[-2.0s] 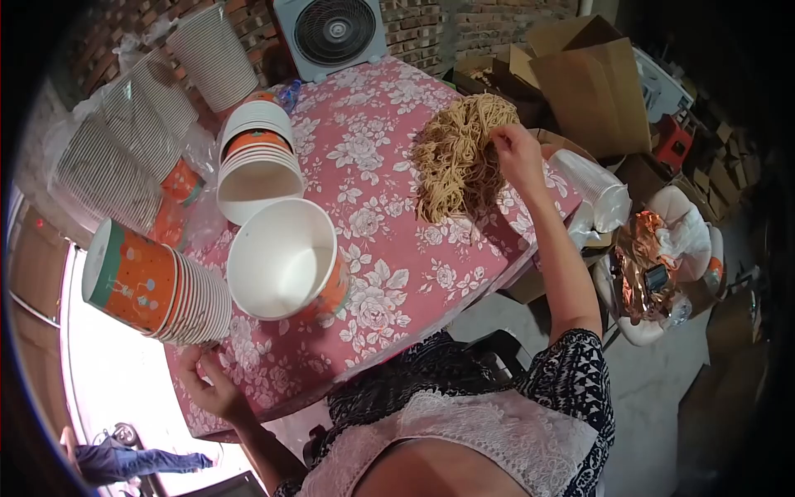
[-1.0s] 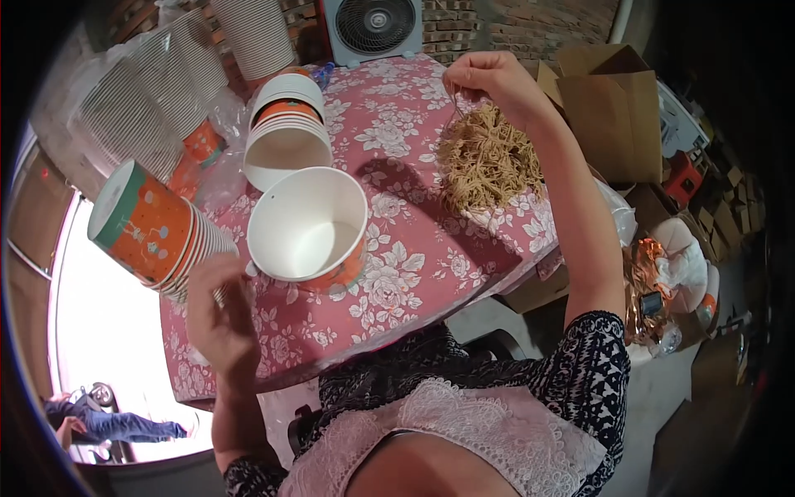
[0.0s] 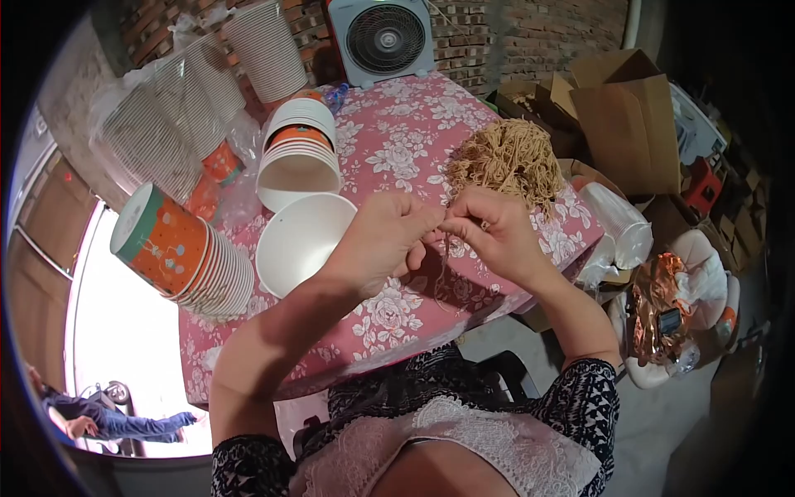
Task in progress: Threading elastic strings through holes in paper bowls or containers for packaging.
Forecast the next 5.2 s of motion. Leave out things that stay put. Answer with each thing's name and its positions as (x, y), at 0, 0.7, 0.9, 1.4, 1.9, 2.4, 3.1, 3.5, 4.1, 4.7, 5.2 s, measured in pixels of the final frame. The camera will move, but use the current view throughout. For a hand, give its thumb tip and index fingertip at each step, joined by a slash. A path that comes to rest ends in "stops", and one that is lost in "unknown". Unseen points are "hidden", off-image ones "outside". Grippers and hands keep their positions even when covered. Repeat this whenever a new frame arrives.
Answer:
single tan elastic string: (445, 246) (452, 186) (411, 145) (427, 163) (397, 238) (413, 260) (431, 285) (415, 280) (390, 273) (381, 309) (383, 307)
left hand: (438, 208)/(436, 228) (382, 153)/(391, 171) (292, 83)/(283, 112) (419, 151)/(401, 165) (323, 266)/(317, 269) (326, 331)/(321, 334) (262, 223)/(260, 212) (279, 234)/(287, 216) (265, 295)/(261, 275) (373, 326)/(372, 299) (323, 309)/(323, 305)
right hand: (444, 225)/(451, 224) (494, 182)/(500, 186) (520, 182)/(525, 186) (495, 157)/(453, 129) (487, 211)/(478, 228) (419, 264)/(416, 235) (424, 234)/(409, 229) (355, 201)/(358, 190) (408, 266)/(395, 251) (397, 309)/(383, 296) (391, 313)/(392, 310)

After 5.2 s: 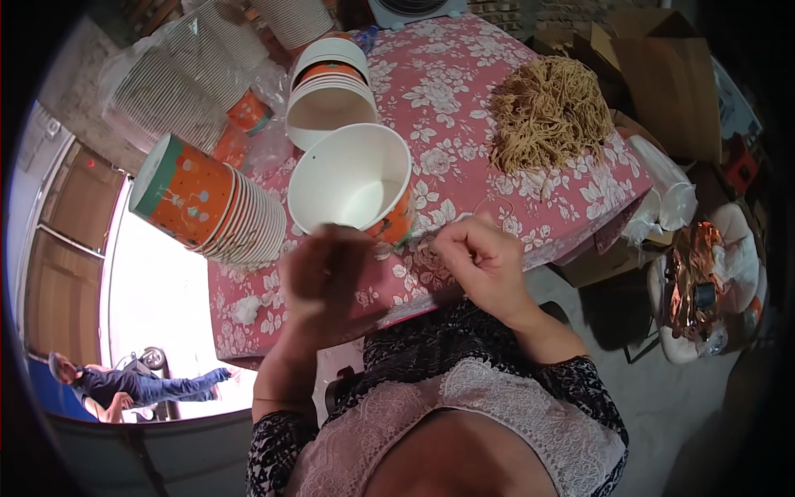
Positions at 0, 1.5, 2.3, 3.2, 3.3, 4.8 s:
orange paper bowl with white inside: (352, 185) (351, 178) (326, 188) (341, 224) (340, 224) (357, 217)
single tan elastic string: (429, 245) (470, 208) (394, 204) (422, 195) stops
left hand: (361, 248)/(361, 243) (390, 210)/(398, 211) (370, 232)/(368, 221) (388, 179)/(398, 197) (389, 180)/(398, 196) (412, 188)/(411, 197)
right hand: (438, 251)/(438, 248) (405, 217)/(414, 224) (394, 184)/(400, 189) (440, 188)/(437, 175) (443, 190)/(441, 178) (437, 198)/(434, 194)

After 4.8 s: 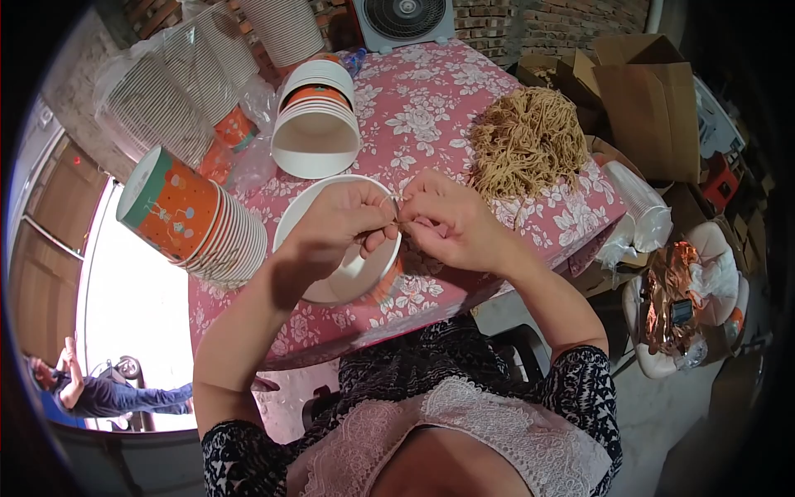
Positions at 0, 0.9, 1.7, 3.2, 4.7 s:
single tan elastic string: (400, 221) (393, 203) (391, 203) (385, 212) (404, 212)
left hand: (390, 216)/(389, 224) (392, 215)/(388, 210) (386, 209)/(383, 205) (372, 200)/(369, 214) (385, 211)/(392, 206)
right hand: (413, 226)/(411, 223) (407, 219)/(399, 211) (401, 208)/(394, 209) (394, 225)/(396, 216) (412, 210)/(412, 218)

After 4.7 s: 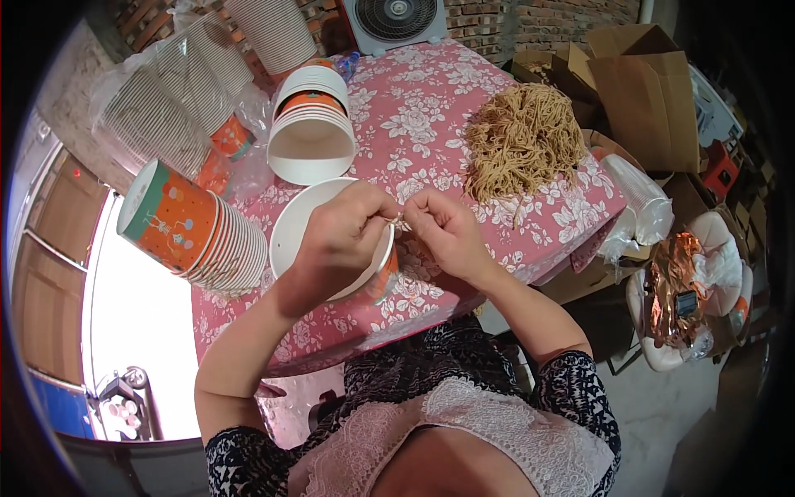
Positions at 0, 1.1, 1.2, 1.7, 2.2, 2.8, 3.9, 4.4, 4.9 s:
left hand: (380, 217)/(386, 211) (384, 220)/(389, 216) (382, 220)/(387, 216) (391, 225)/(382, 218) (378, 215)/(384, 207) (370, 226)/(378, 219) (378, 222)/(374, 231) (376, 229)/(376, 241) (377, 221)/(377, 231)
right hand: (408, 214)/(408, 222) (406, 212)/(404, 221) (402, 212)/(401, 224) (398, 213)/(396, 232) (400, 214)/(399, 232) (398, 214)/(399, 231) (414, 219)/(409, 216) (418, 216)/(415, 203) (416, 235)/(401, 218)

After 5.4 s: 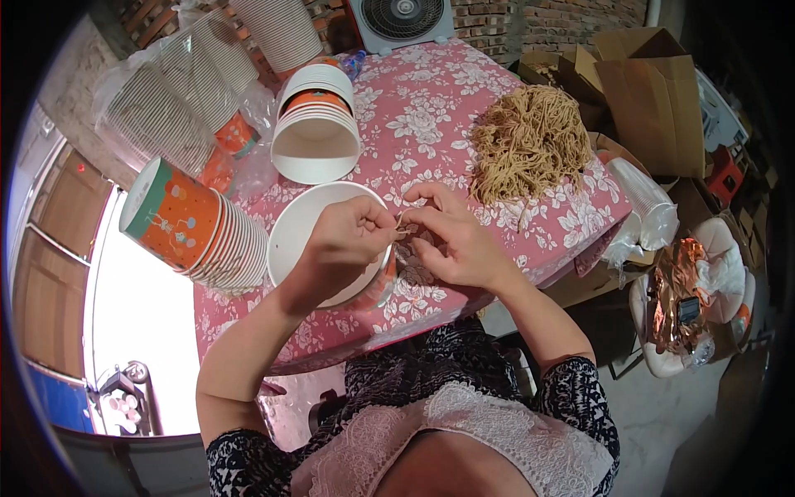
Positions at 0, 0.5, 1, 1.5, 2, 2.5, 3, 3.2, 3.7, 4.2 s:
orange paper bowl with white inside: (330, 246) (331, 244) (332, 245) (332, 244) (331, 245) (333, 245) (332, 244) (333, 243) (335, 246) (313, 241)
single tan elastic string: (400, 224) (398, 227) (395, 227) (396, 228) (394, 228) (395, 229) (401, 226) (405, 227) (424, 227) (363, 224)
left hand: (393, 232)/(389, 233) (389, 231)/(387, 232) (390, 229)/(389, 231) (388, 227)/(388, 231) (387, 228)/(387, 232) (387, 230)/(387, 230) (380, 232)/(379, 245) (371, 237)/(371, 247) (279, 226)/(295, 211) (330, 285)/(329, 276)
right hand: (421, 237)/(408, 224) (409, 227)/(409, 227) (400, 218)/(401, 221) (403, 228)/(399, 220) (404, 231)/(406, 228) (404, 220)/(400, 229) (412, 214)/(413, 226) (421, 215)/(422, 229) (460, 211)/(441, 195) (442, 224)/(407, 189)

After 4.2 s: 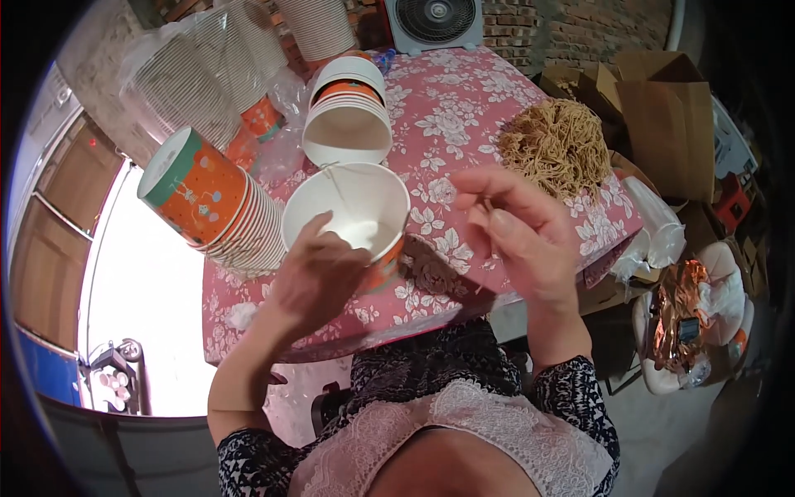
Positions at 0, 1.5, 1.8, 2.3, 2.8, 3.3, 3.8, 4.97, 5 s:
single tan elastic string: (416, 205) (405, 210) (398, 209) (393, 207) (392, 208) (389, 208) (396, 209) (414, 216) (414, 217)
left hand: (359, 270)/(359, 260) (405, 318)/(406, 309) (364, 299)/(363, 302) (330, 288)/(330, 293) (323, 286)/(324, 292) (365, 253)/(374, 247) (371, 249)/(363, 252) (394, 226)/(393, 247) (394, 225)/(394, 246)
right hand: (493, 211)/(460, 177) (423, 305)/(424, 302) (424, 288)/(430, 287) (412, 273)/(420, 278) (411, 272)/(418, 274) (402, 265)/(410, 267) (416, 272)/(423, 265) (426, 223)/(426, 220) (430, 220)/(430, 216)

